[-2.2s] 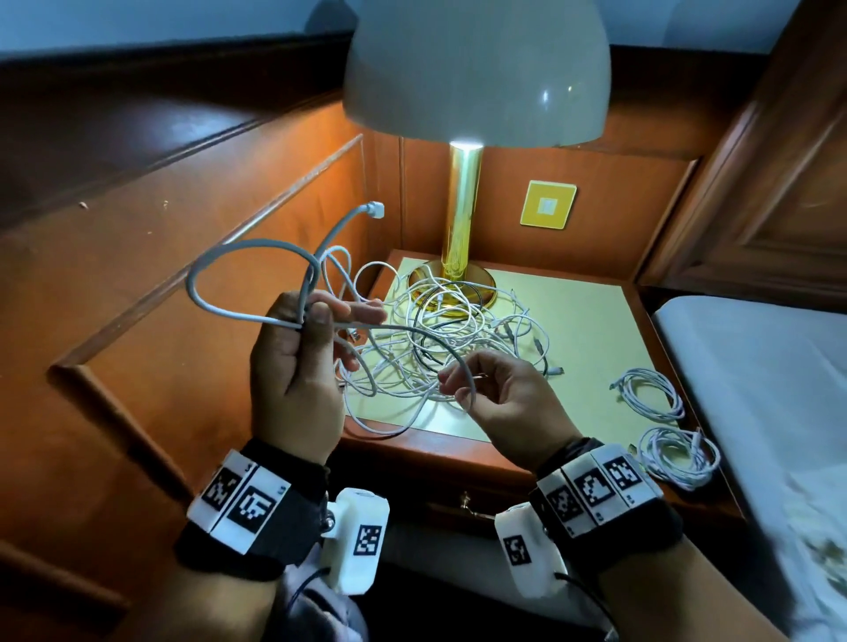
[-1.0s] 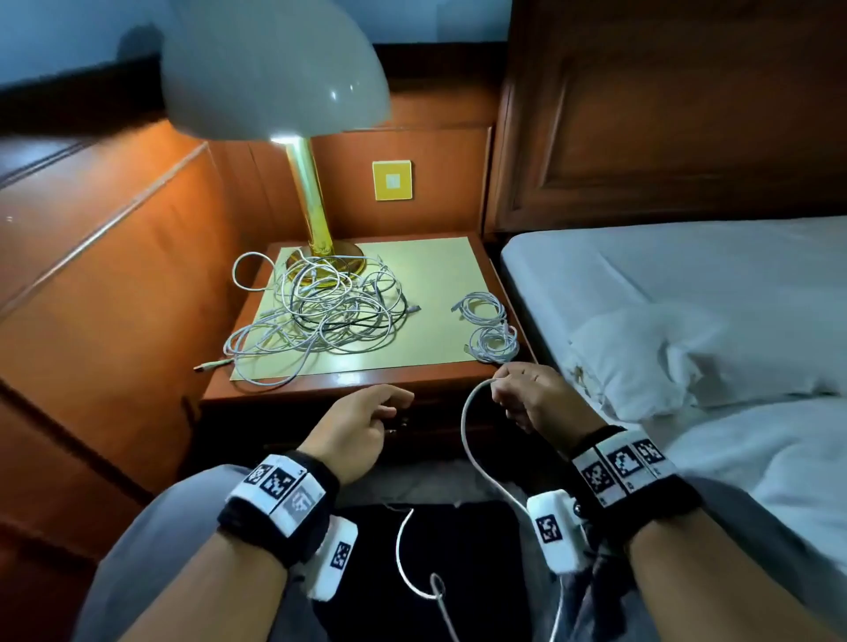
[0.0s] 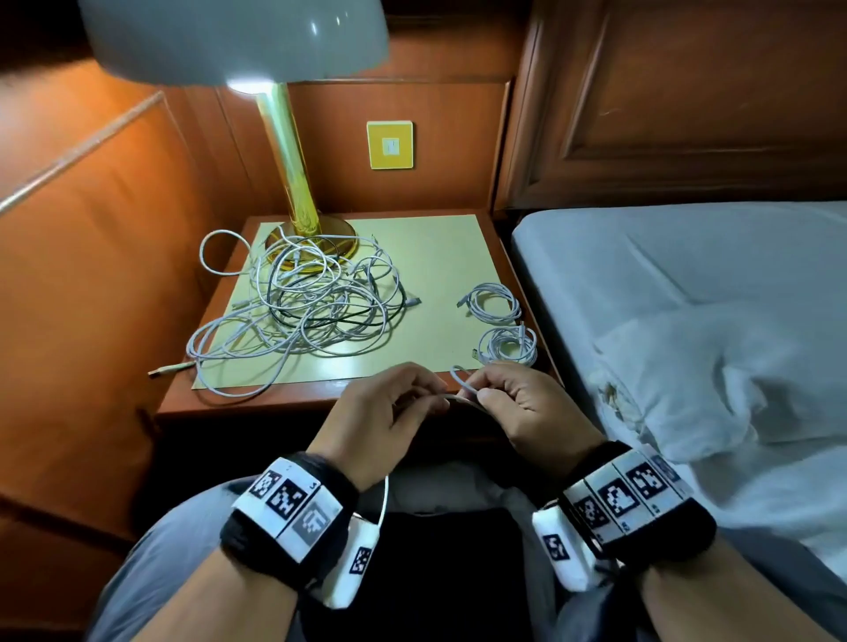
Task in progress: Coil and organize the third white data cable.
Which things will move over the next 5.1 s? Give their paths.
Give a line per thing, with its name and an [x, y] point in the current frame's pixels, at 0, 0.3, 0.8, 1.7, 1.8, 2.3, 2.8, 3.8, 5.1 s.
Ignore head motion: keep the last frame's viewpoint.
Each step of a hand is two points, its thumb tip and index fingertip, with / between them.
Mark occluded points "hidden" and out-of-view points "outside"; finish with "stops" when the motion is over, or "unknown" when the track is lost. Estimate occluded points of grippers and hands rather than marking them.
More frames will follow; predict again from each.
white data cable: [461, 381] [456, 392] [412, 424] [503, 371] [511, 361] [511, 369] [483, 409] [469, 401] [462, 387]
left hand: [436, 399]/[444, 394] [431, 392]/[422, 392] [400, 403]/[388, 403] [477, 376]/[476, 376] [478, 364]/[478, 368] [459, 387]/[459, 390] [467, 385]/[450, 384] [462, 364]/[467, 364] [451, 372]/[454, 370]
right hand: [482, 390]/[465, 405] [472, 395]/[450, 408] [441, 403]/[414, 409] [533, 362]/[524, 349] [541, 357]/[535, 343] [527, 366]/[514, 347] [499, 385]/[482, 370] [479, 388]/[492, 383] [489, 390]/[484, 382]

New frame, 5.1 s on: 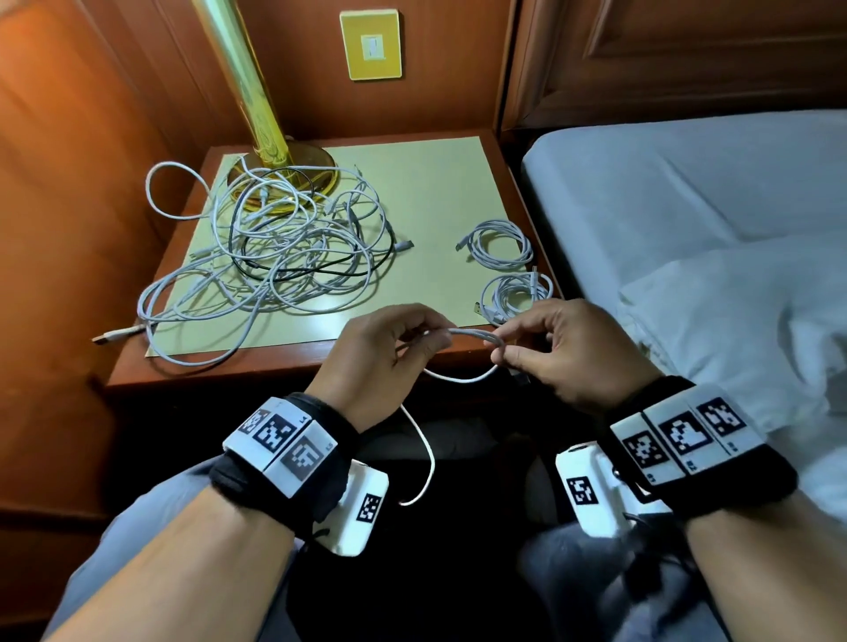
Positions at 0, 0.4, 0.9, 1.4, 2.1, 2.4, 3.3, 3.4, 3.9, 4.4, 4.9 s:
white data cable: [461, 352] [479, 374] [486, 317] [499, 285] [488, 334] [503, 333] [475, 344] [483, 337] [442, 381] [448, 396] [463, 357]
left hand: [447, 335]/[450, 331] [460, 341]/[450, 338] [436, 319]/[442, 332] [397, 291]/[389, 296] [467, 380]/[464, 373] [468, 388]/[470, 379] [426, 370]/[430, 376] [426, 378]/[422, 386] [448, 361]/[418, 350] [429, 326]/[417, 321] [447, 340]/[461, 330]
right hand: [494, 355]/[488, 346] [503, 360]/[495, 356] [534, 281]/[514, 299] [575, 236]/[565, 262] [485, 303]/[489, 319] [513, 279]/[509, 298] [496, 294]/[489, 318] [505, 286]/[496, 308] [454, 323]/[455, 346] [448, 325]/[459, 342] [498, 279]/[496, 302]

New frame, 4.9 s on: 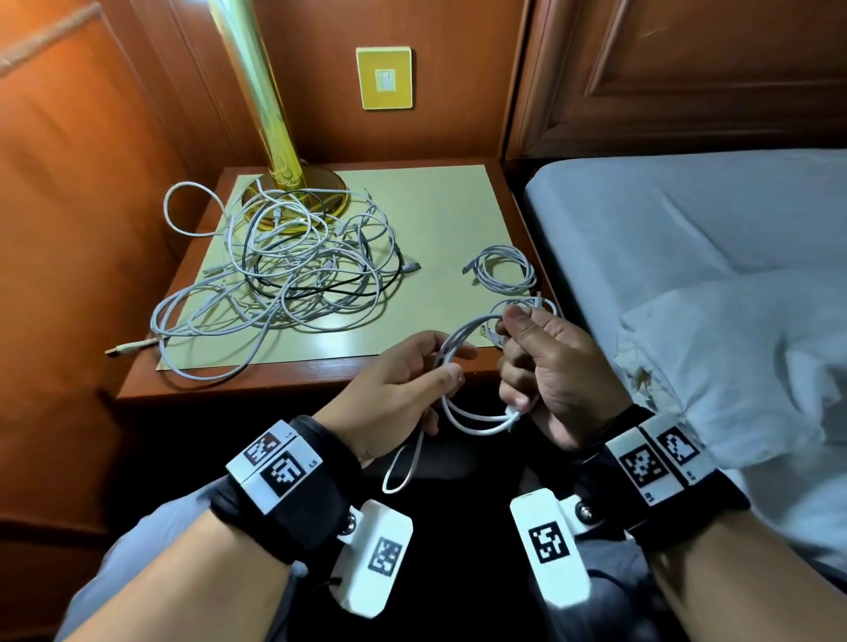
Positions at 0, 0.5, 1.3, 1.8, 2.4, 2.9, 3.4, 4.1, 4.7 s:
white data cable: [471, 379] [457, 372] [534, 309] [466, 402] [459, 393] [471, 375] [460, 384] [469, 384] [476, 375]
left hand: [456, 362]/[470, 353] [427, 324]/[448, 309] [408, 371]/[418, 373] [468, 364]/[447, 351] [427, 336]/[435, 327] [443, 332]/[445, 332] [445, 367]/[444, 342] [456, 385]/[455, 375] [472, 376]/[478, 379]
right hand: [506, 304]/[504, 326] [488, 308]/[450, 338] [604, 272]/[596, 299] [463, 338]/[465, 381] [496, 320]/[538, 366] [501, 307]/[532, 358] [485, 316]/[504, 364] [503, 309]/[514, 357] [508, 307]/[515, 356]

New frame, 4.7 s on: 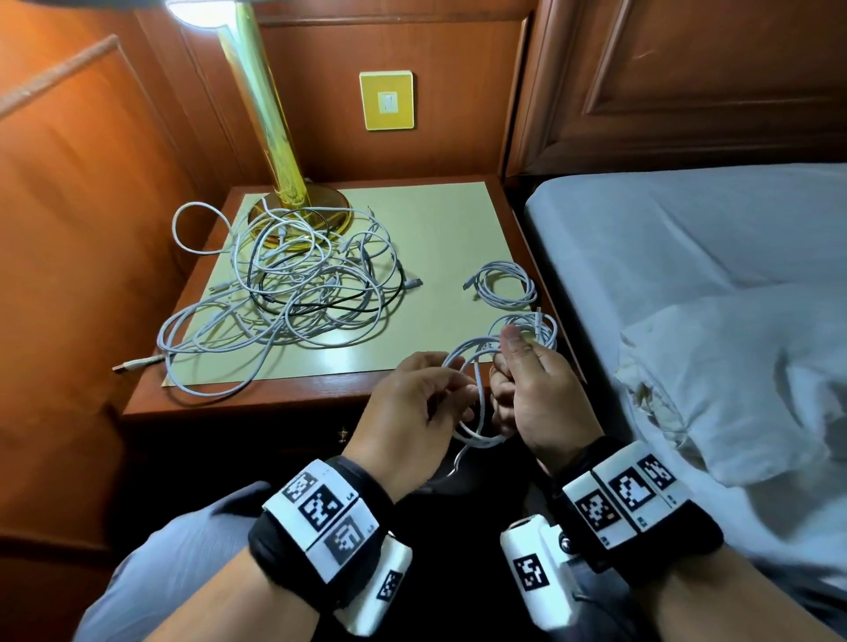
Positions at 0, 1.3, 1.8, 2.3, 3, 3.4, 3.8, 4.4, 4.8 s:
white data cable: [476, 392] [526, 435] [533, 561] [474, 600] [437, 491] [429, 510] [496, 464] [441, 509] [399, 530]
left hand: [472, 393]/[478, 395] [352, 468]/[327, 489] [124, 544]/[150, 519] [209, 481]/[216, 482] [391, 533]/[385, 484] [379, 531]/[385, 531] [350, 523]/[350, 528] [395, 553]/[387, 501] [392, 555]/[392, 512]
right hand: [507, 324]/[514, 372] [606, 346]/[625, 413] [733, 377]/[807, 587] [483, 501]/[531, 595] [484, 398]/[500, 466] [466, 418]/[485, 488] [566, 368]/[562, 437] [500, 417]/[510, 484] [453, 440]/[469, 504]

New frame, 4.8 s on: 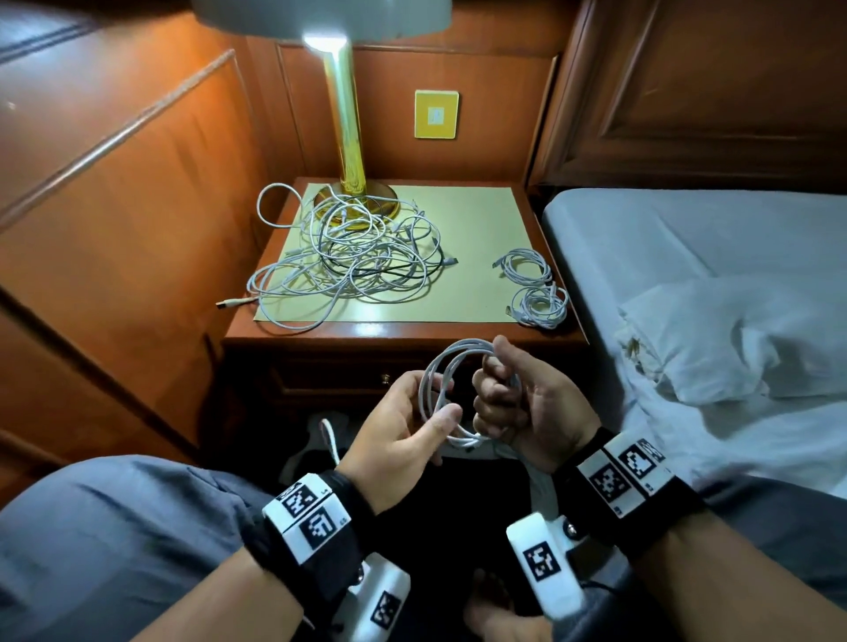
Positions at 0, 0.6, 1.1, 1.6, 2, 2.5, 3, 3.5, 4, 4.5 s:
white data cable: [457, 392] [440, 393] [449, 363] [427, 380] [440, 409] [438, 416] [438, 431] [437, 435] [446, 433] [448, 428]
left hand: [453, 404]/[449, 387] [415, 379]/[412, 395] [440, 389]/[434, 400] [403, 367]/[412, 363] [422, 394]/[423, 387] [420, 384]/[417, 379] [431, 393]/[416, 387] [428, 400]/[420, 397] [432, 405]/[424, 383] [426, 399]/[427, 390]
right hand: [497, 334]/[506, 374] [464, 364]/[471, 398] [474, 350]/[470, 380] [433, 393]/[439, 405] [461, 358]/[442, 399] [452, 375]/[443, 397] [447, 398]/[435, 384] [445, 407]/[434, 408] [452, 390]/[459, 415] [451, 404]/[442, 401]

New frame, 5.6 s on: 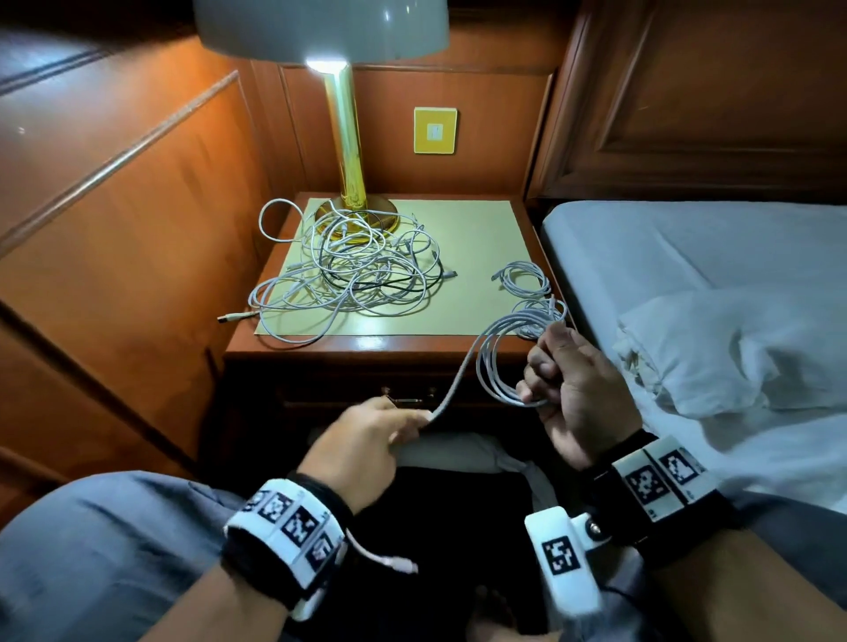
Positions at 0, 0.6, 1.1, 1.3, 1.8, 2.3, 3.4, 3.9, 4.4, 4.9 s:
white data cable: [513, 360] [483, 389] [479, 407] [467, 413] [462, 439] [460, 434] [449, 416] [459, 418] [468, 394] [448, 381]
left hand: [402, 433]/[433, 420] [467, 454]/[458, 453] [398, 407]/[405, 411] [390, 402]/[404, 402] [394, 387]/[406, 384] [403, 400]/[412, 401] [440, 408]/[426, 389] [447, 430]/[442, 396] [447, 415]/[433, 410] [417, 384]/[419, 396]
right hand: [551, 321]/[548, 348] [471, 385]/[480, 400] [472, 390]/[482, 410] [468, 384]/[474, 408] [483, 358]/[465, 418] [482, 365]/[483, 411] [479, 364]/[471, 405] [485, 357]/[475, 391] [512, 340]/[504, 380] [487, 362]/[471, 391]

